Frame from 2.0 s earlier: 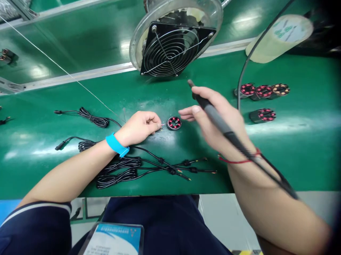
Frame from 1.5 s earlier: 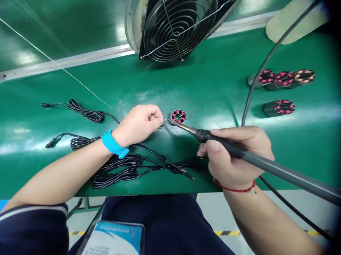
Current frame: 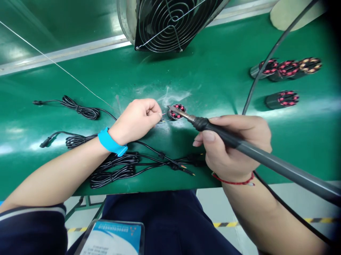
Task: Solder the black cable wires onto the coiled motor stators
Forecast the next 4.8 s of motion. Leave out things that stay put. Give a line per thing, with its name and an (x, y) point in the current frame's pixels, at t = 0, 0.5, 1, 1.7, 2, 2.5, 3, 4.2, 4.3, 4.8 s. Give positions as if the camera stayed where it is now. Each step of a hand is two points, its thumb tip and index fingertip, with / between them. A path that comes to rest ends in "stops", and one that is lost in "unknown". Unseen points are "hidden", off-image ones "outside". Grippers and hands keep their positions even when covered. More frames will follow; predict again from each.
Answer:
soldering iron: (242, 147) (187, 114) (191, 111) (195, 112) (192, 114) (188, 114) (244, 155) (241, 159) (241, 152) (186, 118)
solder wire: (93, 94) (91, 91) (88, 87) (94, 70) (94, 78) (93, 82) (94, 83) (99, 87) (98, 85) (95, 84)
left hand: (158, 116)/(159, 121) (158, 116)/(158, 120) (157, 112)/(158, 111) (161, 114)/(162, 118) (157, 116)/(161, 122) (158, 116)/(160, 121) (157, 116)/(159, 121) (159, 114)/(159, 120) stops
right hand: (197, 134)/(205, 122) (172, 114)/(160, 94) (173, 114)/(169, 91) (170, 118)/(172, 90) (168, 118)/(168, 93) (167, 113)/(162, 95) (201, 132)/(212, 114) (192, 141)/(202, 124) (192, 137)/(201, 113) (169, 116)/(162, 98)

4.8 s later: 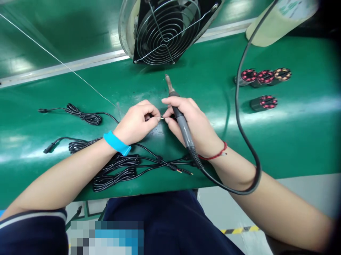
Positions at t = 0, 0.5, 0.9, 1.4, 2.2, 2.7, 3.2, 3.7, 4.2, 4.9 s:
soldering iron: (181, 122) (190, 123) (183, 126) (190, 123) (191, 125) (190, 123) (244, 154) (229, 170) (228, 166) (204, 127)
solder wire: (99, 93) (100, 92) (98, 94) (100, 92) (100, 88) (100, 89) (103, 91) (106, 92) (107, 93) (104, 91)
left hand: (156, 119)/(158, 122) (158, 117)/(159, 121) (161, 117)/(159, 120) (158, 115)/(159, 114) (154, 121)/(158, 125) stops
right hand: (167, 120)/(159, 104) (170, 119)/(168, 103) (167, 122)/(162, 107) (167, 122)/(168, 101) (171, 123)/(167, 104) (167, 120)/(164, 102) (203, 137)/(210, 119) (185, 151)/(193, 139) (188, 149)/(195, 137) (175, 121)/(167, 104)

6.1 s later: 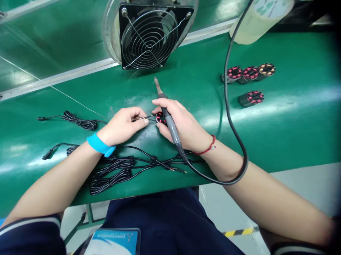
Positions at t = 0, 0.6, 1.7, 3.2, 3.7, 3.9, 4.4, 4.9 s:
soldering iron: (169, 120) (166, 122) (181, 116) (255, 92) (263, 95) (266, 97) (276, 101) (187, 109)
solder wire: (88, 108) (88, 108) (82, 92) (83, 112) (83, 112) (83, 112) (55, 95) (73, 94)
red-coiled stator: (160, 118) (158, 121) (117, 100) stops
bundled black cable: (80, 121) (79, 121) (57, 121) stops
copper-coiled stator: hidden hidden hidden hidden hidden (196, 110) (189, 103) (175, 107)
bunch of coiled stators: (203, 18) (203, 18) (203, 18) hidden (219, 104) (205, 103) (212, 94) (212, 94)
left hand: (149, 121)/(145, 125) (150, 114)/(146, 123) (141, 114)/(144, 114) outside (226, 104)/(218, 90) (194, 99)/(192, 87) (106, 114)/(108, 116) (146, 127)/(144, 135)
right hand: (161, 124)/(152, 104) (156, 125)/(149, 106) (167, 112)/(162, 98) (233, 71)/(255, 31) unknown

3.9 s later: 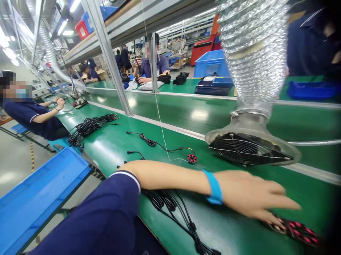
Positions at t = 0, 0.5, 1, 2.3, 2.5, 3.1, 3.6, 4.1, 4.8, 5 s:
soldering iron: outside outside (267, 220) (240, 209) (240, 210) (239, 207) (237, 206) (232, 207) (271, 222) (274, 223)
solder wire: (165, 145) (161, 128) (176, 137) (175, 140) (173, 141) (175, 142) (173, 142) (172, 142) (172, 147) (176, 144)
copper-coiled stator: (277, 225) (270, 211) (250, 204) (217, 194) (219, 193) (222, 194) (219, 194) (215, 195) (225, 194) (225, 194)
bunch of coiled stators: (294, 229) (324, 243) stops
left hand: (280, 216)/(285, 206) (179, 156)/(177, 157) (207, 191)/(201, 195) (210, 181)/(205, 179) (212, 178)/(206, 179) (219, 193)/(207, 191) (213, 186)/(207, 187) (211, 177)/(204, 181) (212, 198)/(204, 195) (214, 196)/(205, 192)

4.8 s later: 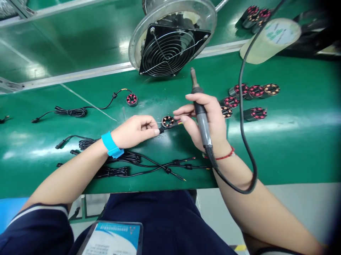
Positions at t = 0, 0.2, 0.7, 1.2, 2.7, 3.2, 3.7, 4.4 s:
soldering iron: (201, 119) (203, 118) (200, 121) (195, 125) (218, 127) hidden hidden (175, 127)
solder wire: (99, 109) (101, 100) (108, 102) (102, 99) (114, 109) (113, 109) (113, 108) (98, 108)
left hand: (161, 132)/(155, 134) (161, 130)/(154, 131) (161, 116)/(163, 128) (164, 123)/(160, 137) (153, 122)/(152, 125) stops
right hand: (179, 117)/(184, 99) (177, 117)/(186, 96) (173, 122)/(180, 101) (174, 127)/(180, 110) (189, 120)/(187, 121) unknown

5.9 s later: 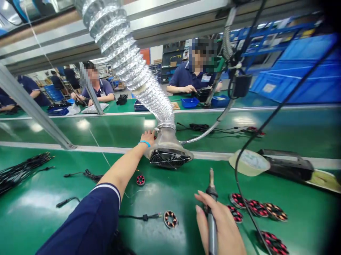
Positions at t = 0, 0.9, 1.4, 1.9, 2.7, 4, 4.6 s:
soldering iron: (212, 220) (210, 227) (209, 221) (236, 238) (254, 246) (178, 227) (181, 227)
solder wire: (107, 161) (107, 161) (107, 161) (107, 161) (107, 161) (123, 200) (128, 207)
bunch of coiled stators: (154, 133) hidden hidden (126, 140) (203, 200) stops
left hand: (157, 140)/(154, 134) (145, 138)/(141, 134) (139, 135)/(135, 133) (128, 127)/(134, 131) (191, 194)/(193, 185) (155, 214)/(153, 216) (159, 211)/(157, 215)
right hand: (195, 208)/(195, 194) (199, 207)/(196, 193) (198, 208)/(196, 192) (214, 211)/(212, 195) (223, 211)/(224, 196) (167, 218)/(163, 201) (166, 219)/(165, 200)

